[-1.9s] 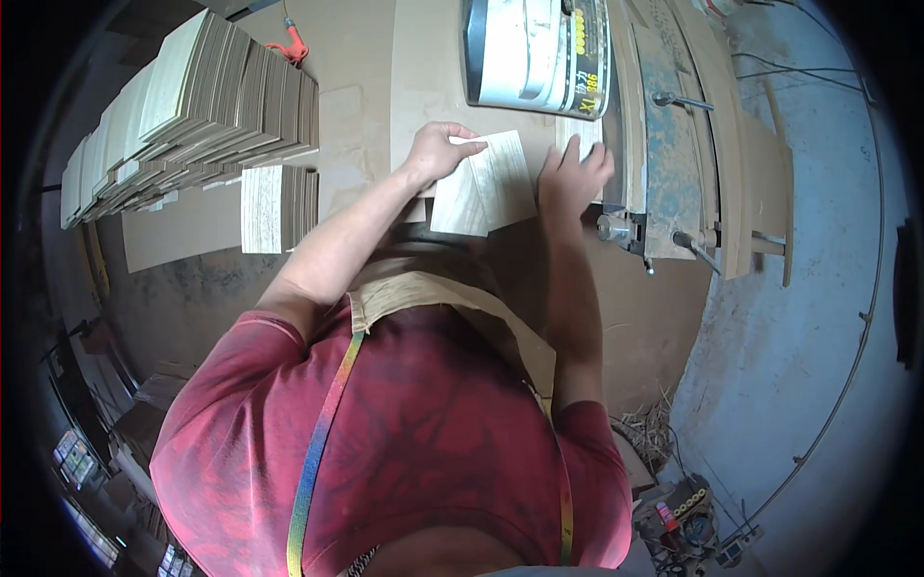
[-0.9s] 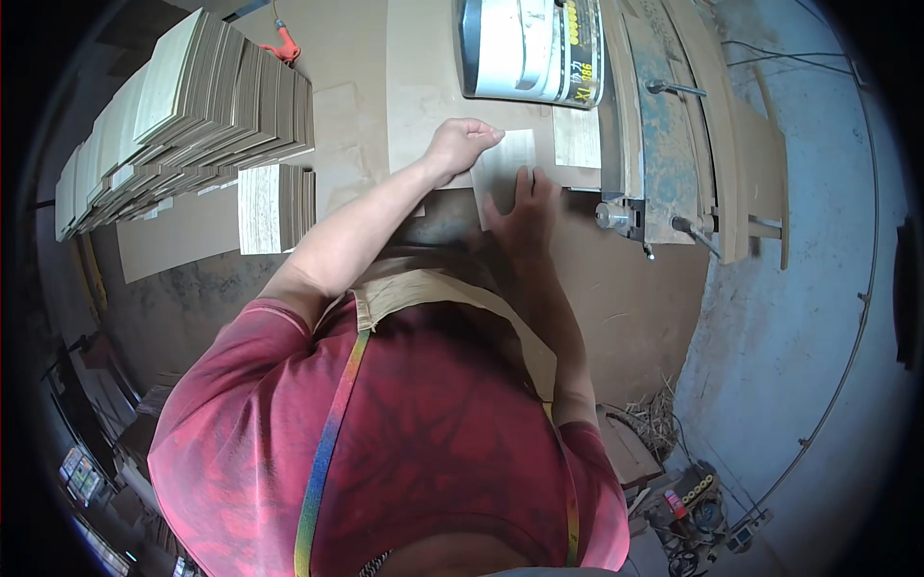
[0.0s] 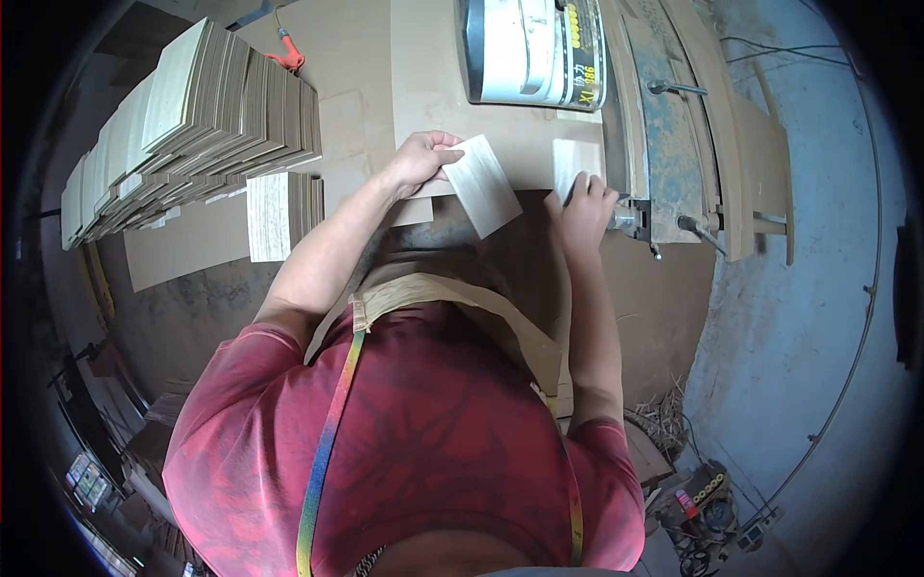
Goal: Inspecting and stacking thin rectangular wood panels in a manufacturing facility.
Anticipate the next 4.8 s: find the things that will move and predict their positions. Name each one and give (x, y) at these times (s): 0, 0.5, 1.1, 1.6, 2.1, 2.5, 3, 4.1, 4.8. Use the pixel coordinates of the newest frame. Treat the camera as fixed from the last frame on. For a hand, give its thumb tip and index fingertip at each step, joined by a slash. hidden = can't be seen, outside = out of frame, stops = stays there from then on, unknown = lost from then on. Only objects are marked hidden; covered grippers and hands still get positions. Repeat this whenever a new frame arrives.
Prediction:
small stack of thin wood panels: (277, 216) (277, 216) (277, 216) (363, 214) (346, 209) (339, 201) (374, 209) (475, 158) (474, 160)
thin wood panel: (577, 167) (573, 127) hidden hidden hidden hidden hidden hidden hidden
thin wood panel: (482, 186) (503, 181) (613, 148) hidden hidden hidden hidden hidden hidden
thin wood panel: hidden hidden hidden hidden hidden hidden hidden (509, 143) (577, 164)
left hand: (457, 156)/(463, 152) (484, 153)/(485, 152) (440, 218)/(444, 216) (368, 221)/(360, 214) (381, 193)/(402, 196) (356, 211)/(373, 204) (396, 210)/(383, 185) (465, 119)/(471, 99) (449, 143)/(456, 113)
right hand: (558, 195)/(578, 177) (516, 179)/(533, 148) (596, 150)/(611, 142) (437, 233)/(445, 202) (408, 207)/(412, 202) (368, 229)/(374, 205) (414, 217)/(418, 186) (502, 184)/(521, 154) (556, 202)/(573, 185)

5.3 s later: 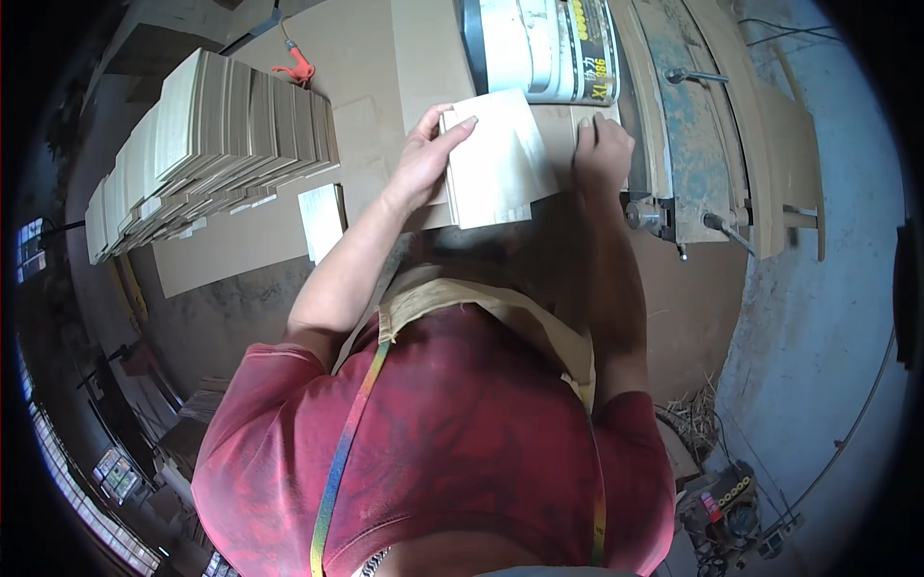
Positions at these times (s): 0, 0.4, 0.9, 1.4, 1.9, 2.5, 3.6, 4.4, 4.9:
thin wood panel: hidden (600, 169) (598, 122) hidden hidden hidden hidden hidden hidden
thin wood panel: hidden hidden (516, 131) (601, 137) hidden hidden hidden hidden hidden
thin wood panel: hidden hidden hidden hidden (584, 171) (607, 129) hidden hidden hidden
thin wood panel: hidden hidden hidden hidden hidden hidden hidden (547, 158) (605, 165)
left hand: (473, 132)/(472, 116) (467, 130)/(466, 117) (485, 124)/(481, 111) (472, 134)/(475, 119) (483, 130)/(481, 116) (499, 123)/(492, 113) (495, 134)/(493, 123) (493, 110)/(502, 108) (491, 150)/(491, 117)
right hand: (576, 136)/(591, 123) (568, 201)/(597, 177) (518, 153)/(545, 117) (581, 161)/(601, 143) (557, 197)/(594, 168) (508, 174)/(535, 142) (583, 190)/(609, 167) (523, 192)/(553, 152) (583, 195)/(614, 174)

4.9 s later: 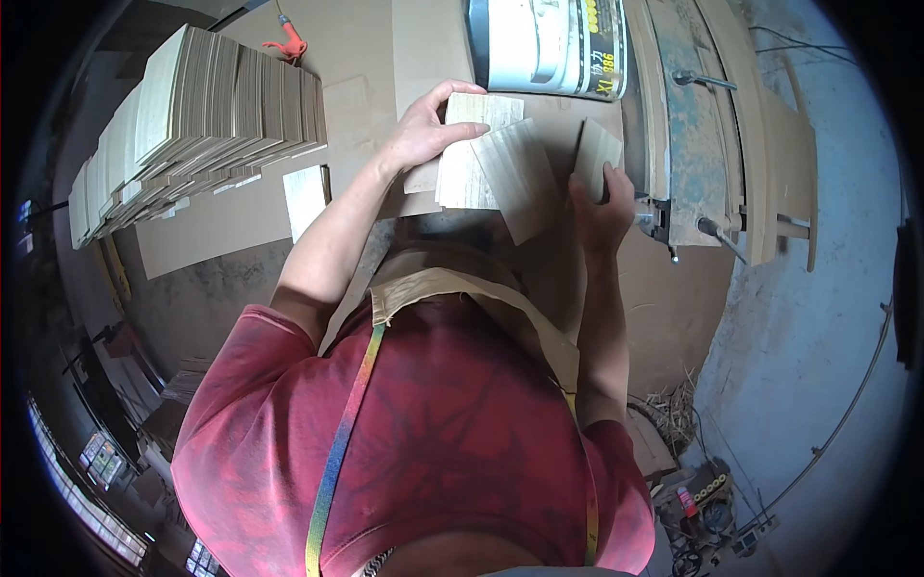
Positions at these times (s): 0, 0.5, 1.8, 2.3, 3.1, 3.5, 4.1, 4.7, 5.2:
small stack of thin wood panels: (475, 151) (484, 151) (483, 135) (474, 127) (484, 131) (473, 136) (498, 139) (502, 141) (493, 151)
thin wood panel: hidden hidden hidden (551, 122) (597, 100) hidden hidden hidden hidden
thin wood panel: hidden hidden hidden hidden hidden hidden hidden (522, 136) (593, 124)
left hand: (481, 136)/(484, 102) (510, 155)/(485, 99) (513, 133)/(464, 83) (515, 124)/(457, 80) (524, 129)/(467, 83) (459, 103)/(457, 86) (484, 109)/(479, 91) (480, 115)/(488, 94) (468, 132)/(473, 104)
right hand: (571, 187)/(605, 168) (549, 154)/(586, 142) (534, 136)/(561, 130) (524, 133)/(551, 129) (507, 176)/(503, 164) (570, 170)/(601, 158) (505, 150)/(536, 127) (508, 178)/(548, 143) (570, 127)/(590, 113)

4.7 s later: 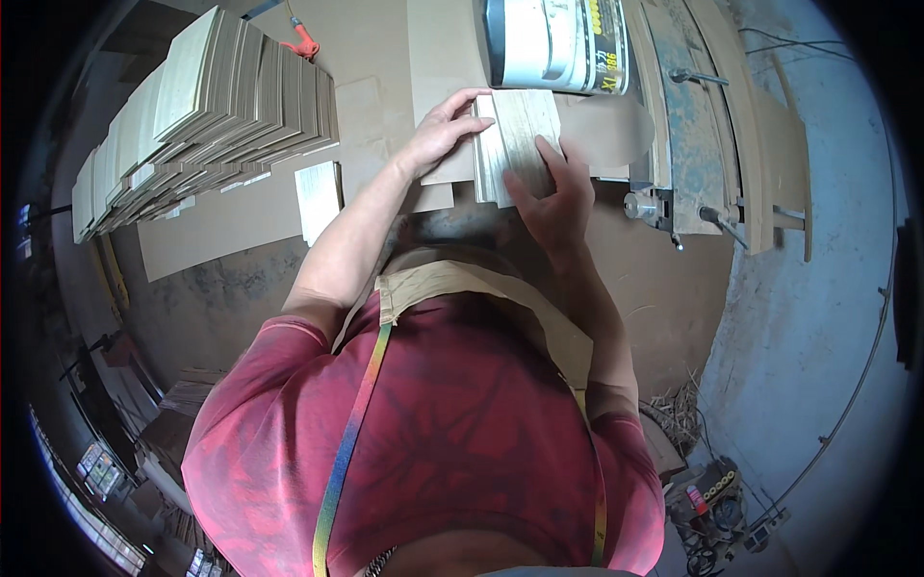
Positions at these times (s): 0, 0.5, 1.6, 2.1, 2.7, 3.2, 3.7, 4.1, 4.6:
thin wood panel: (528, 141) (593, 130) hidden hidden hidden hidden hidden hidden hidden
thin wood panel: hidden hidden hidden hidden (601, 161) (603, 115) hidden hidden hidden
thin wood panel: hidden hidden hidden hidden hidden (547, 137) (601, 125) (607, 132) hidden
thin wood panel: hidden hidden hidden hidden hidden hidden hidden (564, 161) (586, 156)
left hand: (487, 122)/(494, 102) (475, 139)/(480, 111) (503, 116)/(502, 106) (485, 122)/(484, 110) (494, 129)/(496, 107) (507, 123)/(496, 103) (496, 135)/(497, 103) (501, 131)/(498, 102) (481, 141)/(484, 109)
right hand: (516, 183)/(554, 148) (571, 134)/(590, 119) (520, 180)/(559, 147) (560, 134)/(578, 118) (576, 186)/(604, 170) (513, 171)/(549, 140) (569, 125)/(593, 110) (536, 192)/(567, 165) (564, 183)/(584, 162)

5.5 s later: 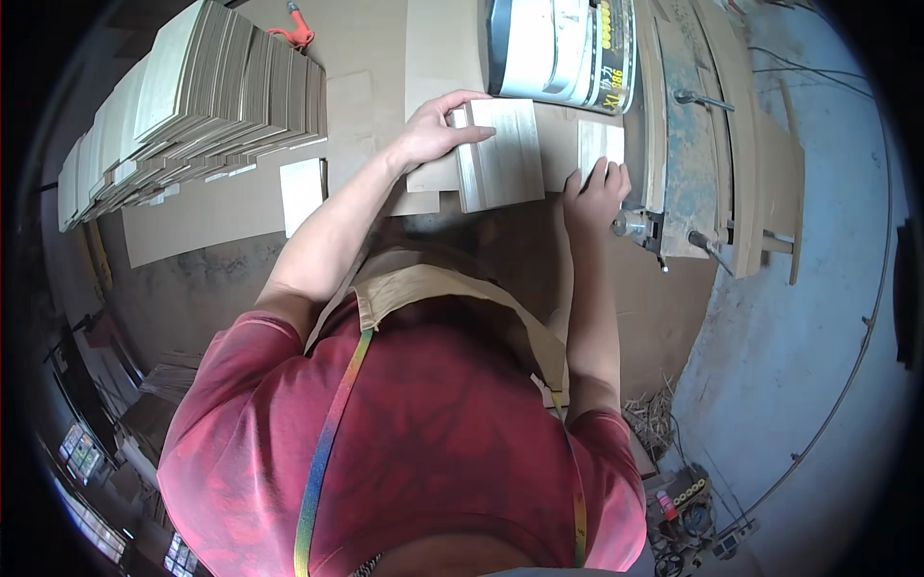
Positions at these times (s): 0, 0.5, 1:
thin wood panel: (601, 150) (607, 120) hidden
thin wood panel: hidden (536, 151) (594, 133)
right hand: (577, 173)/(598, 157) (505, 183)/(547, 154) (549, 132)/(571, 113)

